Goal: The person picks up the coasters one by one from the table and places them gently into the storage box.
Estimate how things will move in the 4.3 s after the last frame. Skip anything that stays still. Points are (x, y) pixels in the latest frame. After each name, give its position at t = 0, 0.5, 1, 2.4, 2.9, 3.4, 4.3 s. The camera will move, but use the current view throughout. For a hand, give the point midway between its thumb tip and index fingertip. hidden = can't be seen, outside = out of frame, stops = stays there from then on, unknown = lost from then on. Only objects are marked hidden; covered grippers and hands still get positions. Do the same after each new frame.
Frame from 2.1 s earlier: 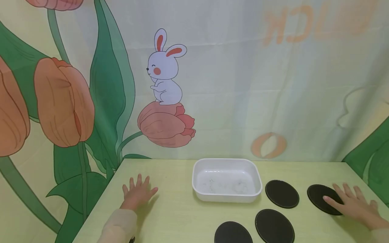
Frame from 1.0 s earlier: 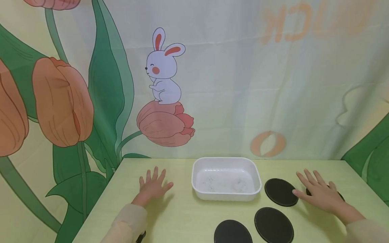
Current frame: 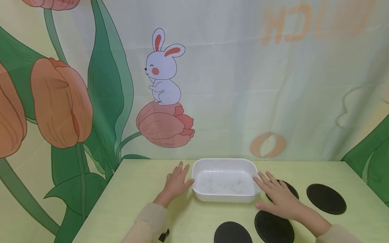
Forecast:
round black coaster: (233, 235) (233, 235) (233, 235) (233, 236) (233, 235) (233, 234) (219, 180)
right hand: (250, 184) (235, 199) (230, 209) (231, 219) (232, 218) (232, 213) (228, 170)

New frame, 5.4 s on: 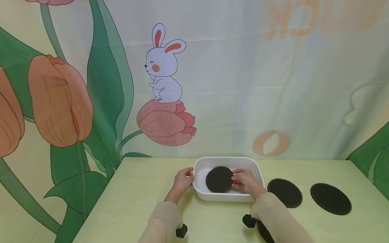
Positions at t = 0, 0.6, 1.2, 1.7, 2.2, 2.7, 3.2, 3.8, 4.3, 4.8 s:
round black coaster: (265, 232) (265, 232) (265, 232) (265, 232) (265, 232) (265, 232) (265, 232) (286, 233) (287, 234) (289, 235)
right hand: (229, 171) (230, 173) (234, 170) (247, 175) (264, 183) (273, 195) (272, 203) (270, 209) (272, 210) (274, 210)

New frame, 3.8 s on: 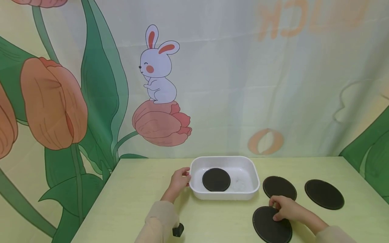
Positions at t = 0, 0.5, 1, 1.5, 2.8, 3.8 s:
round black coaster: (272, 225) (273, 226) (273, 226) (272, 227) (227, 179) (216, 174)
right hand: (266, 206) (267, 207) (269, 207) (271, 204) (237, 168) (226, 168)

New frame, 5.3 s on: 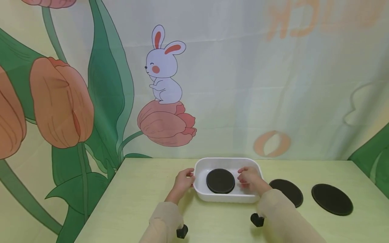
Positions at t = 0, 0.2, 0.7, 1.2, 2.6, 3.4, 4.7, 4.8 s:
round black coaster: (288, 192) (288, 192) (288, 192) (288, 192) (284, 198) (284, 200) (287, 202) (287, 202)
right hand: (235, 171) (239, 167) (252, 158) (267, 166) (277, 182) (279, 186) (284, 184) (285, 184)

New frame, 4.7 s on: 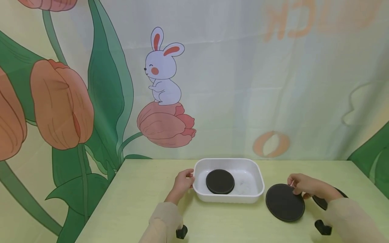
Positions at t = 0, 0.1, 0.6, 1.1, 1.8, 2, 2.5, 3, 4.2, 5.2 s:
round black coaster: (285, 202) (285, 202) (285, 203) (256, 184) (223, 173) (221, 174) (220, 178) stops
right hand: (283, 184) (284, 184) (284, 182) (261, 170) (232, 165) (230, 167) (229, 171) (230, 173) (247, 163) (300, 162)

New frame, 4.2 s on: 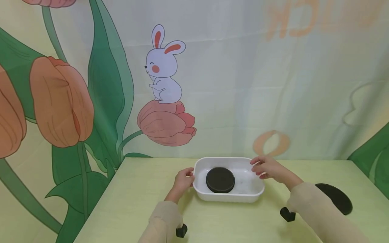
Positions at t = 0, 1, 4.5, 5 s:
round black coaster: (336, 197) (336, 197) (323, 211) (320, 208)
right hand: (247, 162) (301, 161) (319, 194) (318, 189)

